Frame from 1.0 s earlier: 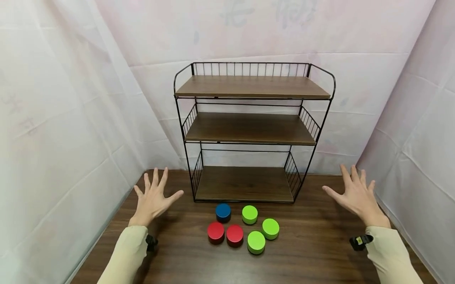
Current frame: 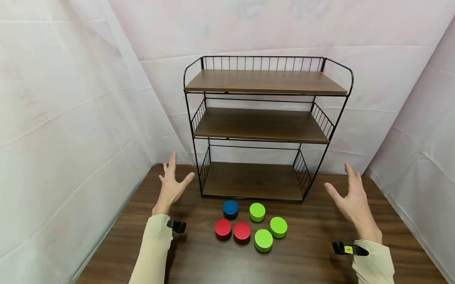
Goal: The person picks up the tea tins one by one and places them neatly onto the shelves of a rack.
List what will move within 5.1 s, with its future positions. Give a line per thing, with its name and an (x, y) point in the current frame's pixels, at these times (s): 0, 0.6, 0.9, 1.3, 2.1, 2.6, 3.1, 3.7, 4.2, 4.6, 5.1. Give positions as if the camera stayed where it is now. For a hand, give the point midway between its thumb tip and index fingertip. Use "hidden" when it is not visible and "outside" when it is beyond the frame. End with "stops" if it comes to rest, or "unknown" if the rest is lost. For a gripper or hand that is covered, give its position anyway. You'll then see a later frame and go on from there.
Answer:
left hand: (177, 164) (189, 166) (192, 167) (193, 166) (199, 165) (199, 170) stops
right hand: (332, 174) (324, 176) (318, 180) (310, 187) (300, 192) (291, 198) (289, 201) (286, 201) (284, 204) (283, 205) (279, 213)

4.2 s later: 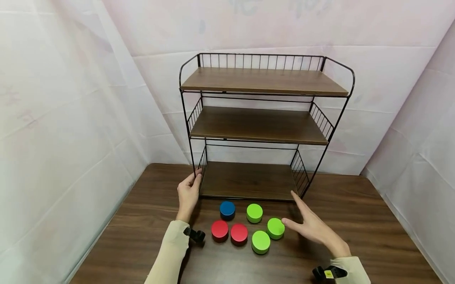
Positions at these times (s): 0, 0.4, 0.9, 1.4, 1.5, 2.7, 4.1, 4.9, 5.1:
right hand: (281, 205) (280, 207) (276, 214) (274, 221) (273, 221) (269, 227) stops

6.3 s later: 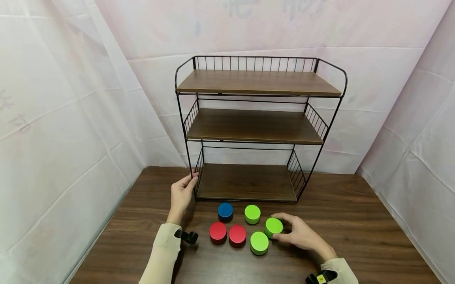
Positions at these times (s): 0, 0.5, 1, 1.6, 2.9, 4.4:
round green tea tin: (274, 227) (275, 225) (278, 220) (277, 212) (275, 193) (273, 187)
right hand: (266, 227) (268, 225) (270, 219) (269, 211) (267, 192) (267, 187)

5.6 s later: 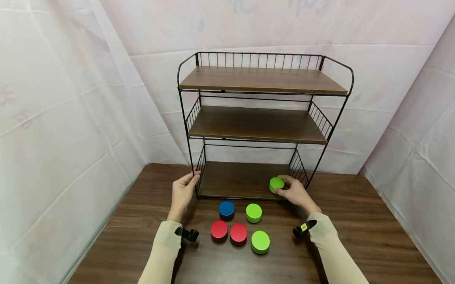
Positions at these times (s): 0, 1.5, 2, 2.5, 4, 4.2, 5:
right hand: (271, 184) (271, 184) (270, 190) (270, 197) (255, 205) (252, 205) (237, 212)

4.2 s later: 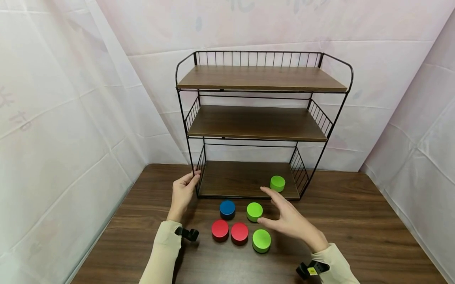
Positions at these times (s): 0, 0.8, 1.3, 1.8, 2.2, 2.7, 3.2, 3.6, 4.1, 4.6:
right hand: (253, 204) (238, 211) (233, 218) (230, 225) (229, 229) (229, 232) (231, 234) stops

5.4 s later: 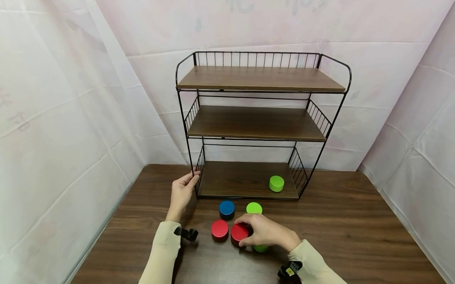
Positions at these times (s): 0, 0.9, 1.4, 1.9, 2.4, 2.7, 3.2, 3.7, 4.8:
round red tea tin: (240, 234) (239, 228) (237, 221) (236, 211) (238, 202) (240, 194) (240, 190) (240, 183) (234, 181)
right hand: (231, 236) (229, 229) (228, 221) (227, 213) (229, 202) (231, 195) (231, 190) (231, 183) (226, 182)

